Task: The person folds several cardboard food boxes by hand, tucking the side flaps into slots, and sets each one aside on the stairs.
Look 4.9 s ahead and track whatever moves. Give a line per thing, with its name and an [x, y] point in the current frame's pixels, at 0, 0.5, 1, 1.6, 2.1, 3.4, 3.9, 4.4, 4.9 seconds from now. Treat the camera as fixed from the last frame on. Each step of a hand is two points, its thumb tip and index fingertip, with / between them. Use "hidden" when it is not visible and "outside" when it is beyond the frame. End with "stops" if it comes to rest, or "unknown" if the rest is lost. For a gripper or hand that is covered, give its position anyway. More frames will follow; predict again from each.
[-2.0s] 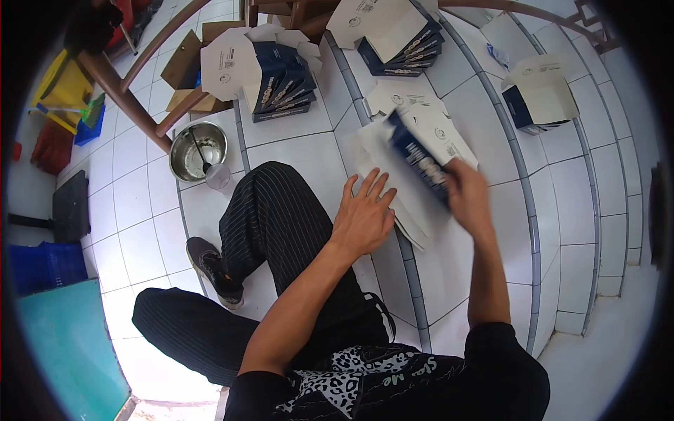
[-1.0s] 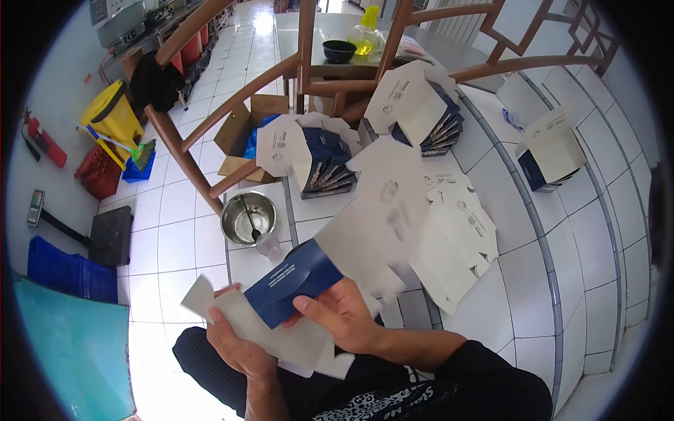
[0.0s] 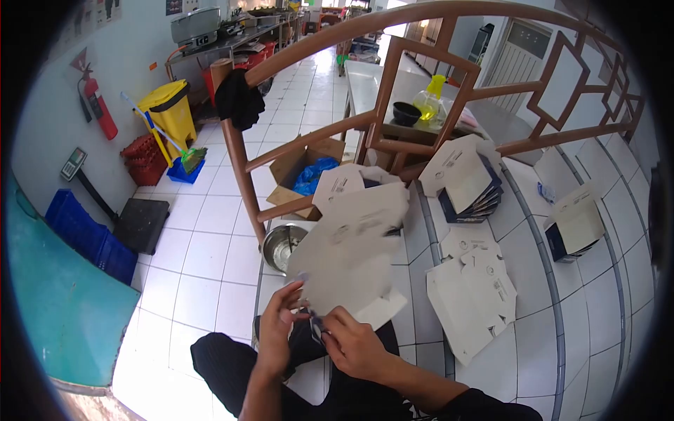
navy and orange cardboard food box: [342, 268] [336, 318] [326, 326] [333, 322] [329, 324] [310, 321] [313, 324] [400, 257] [384, 326]
left hand: [298, 310]/[299, 287] [301, 315]/[300, 303] [290, 317]/[297, 306] [354, 332]/[336, 312] [357, 323]/[364, 326] [327, 311]/[327, 302] [333, 328]/[335, 318] [363, 336]/[290, 304] [384, 346]/[349, 304]
right hand: [328, 336]/[325, 325] [320, 338]/[306, 321] [327, 326]/[323, 311] [370, 310]/[368, 306] [375, 310]/[373, 304] [358, 328]/[350, 311] [348, 322]/[354, 308] [397, 287]/[386, 275] [420, 319]/[398, 300]

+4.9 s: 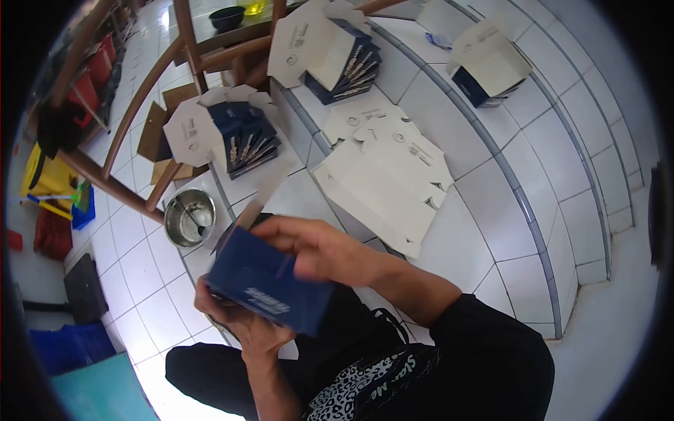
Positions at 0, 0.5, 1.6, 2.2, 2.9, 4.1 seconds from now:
navy and orange cardboard food box: [269, 276] [513, 65] [490, 66] stops
navy and orange cardboard food box: [384, 187] [384, 187] [383, 180] [355, 153] [304, 246] [274, 222]
left hand: [293, 291]/[213, 272] [283, 268]/[203, 258] [275, 272]/[237, 242] [302, 280]/[266, 238] [213, 348]/[227, 295] [239, 311]/[236, 303]
right hand: [284, 264]/[254, 243] [479, 72]/[478, 61] [365, 231]/[362, 195] [391, 228]/[388, 219] [284, 277]/[273, 253] [251, 283]/[247, 275]

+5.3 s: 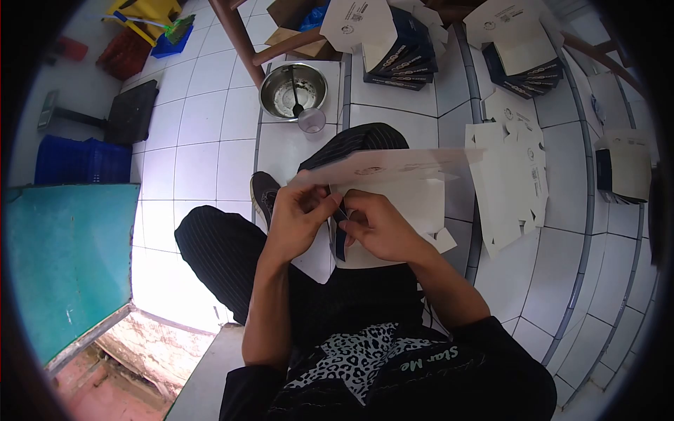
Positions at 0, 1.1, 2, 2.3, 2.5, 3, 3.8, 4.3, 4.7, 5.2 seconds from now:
navy and orange cardboard food box: [384, 205] [343, 178] [338, 181] [339, 182] [322, 181] [310, 173] [338, 163] [365, 162] [556, 172] [612, 223]
left hand: [337, 199]/[331, 193] [337, 197]/[321, 170] [381, 197]/[388, 183] [354, 176]/[364, 166] [332, 164]/[345, 153] [319, 167]/[323, 155] [376, 217]/[378, 175] [398, 248]/[364, 178] [440, 238]/[419, 173] [416, 209]/[368, 143]
right hand: [344, 224]/[338, 217] [399, 169]/[401, 174] [384, 170]/[385, 164] [370, 194]/[371, 179] [372, 207]/[367, 183] [378, 195]/[367, 167] [391, 178]/[398, 153] [395, 177]/[374, 156] [514, 230]/[525, 181] [601, 224]/[610, 219]

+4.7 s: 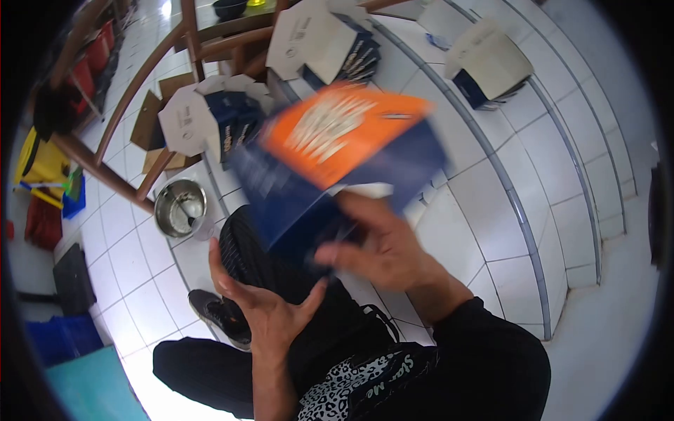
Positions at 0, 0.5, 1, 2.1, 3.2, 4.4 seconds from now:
navy and orange cardboard food box: [332, 174] [504, 126] [499, 134] stops
navy and orange cardboard food box: [375, 182] [375, 182] [380, 161] [267, 217] [248, 268] [253, 262]
left hand: [313, 279]/[217, 266] [275, 271]/[195, 257] [266, 272]/[207, 243] [230, 302]/[228, 290] [217, 318]/[202, 286] [214, 280]/[207, 265]
right hand: [331, 250]/[317, 202] [494, 136]/[501, 124] [354, 205]/[355, 197] [241, 261]/[233, 251] [251, 306]/[247, 308] [259, 245]/[252, 225]

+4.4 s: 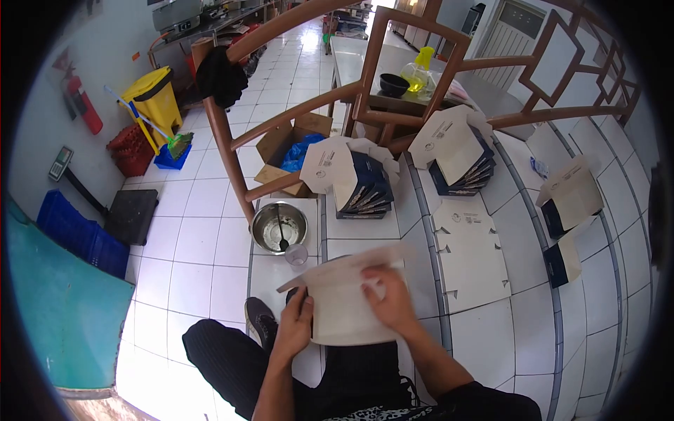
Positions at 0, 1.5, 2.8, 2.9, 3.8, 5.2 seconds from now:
navy and orange cardboard food box: [348, 300] [329, 302] [291, 301] [293, 306] [353, 262] [577, 250]
left hand: [310, 298]/[305, 284] [366, 303]/[366, 299] [325, 295]/[321, 286] [333, 303]/[327, 291] [350, 336]/[242, 304] [403, 316]/[390, 272]
right hand: [364, 289]/[366, 272] [370, 285]/[373, 280] [352, 306]/[344, 292] [354, 309]/[351, 296] [382, 283]/[358, 272] [569, 261]/[569, 256]

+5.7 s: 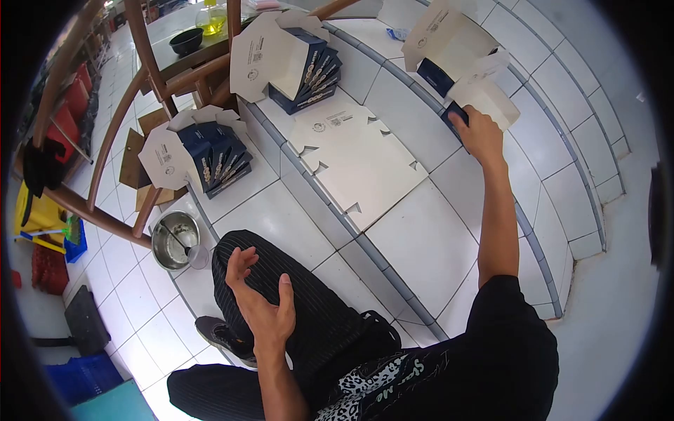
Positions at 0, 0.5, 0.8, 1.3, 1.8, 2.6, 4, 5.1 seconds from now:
flat white cardboard box blanks: [358, 164] [358, 164] [358, 164] [343, 144] [258, 271] [268, 278] [251, 288] [233, 298]
left hand: [282, 279]/[238, 247] [279, 275]/[249, 245] [275, 285]/[247, 260] [269, 286]/[245, 261] [258, 307]/[259, 298] [250, 312]/[231, 303] [215, 301]/[205, 303] [196, 320]/[198, 314]
right hand: [461, 119]/[465, 114] [399, 143]/[407, 126] [332, 198]/[345, 173] [365, 153]/[370, 157] [275, 342]/[267, 323] [309, 300]/[315, 281] [276, 264]/[277, 262] [289, 246]/[286, 222]

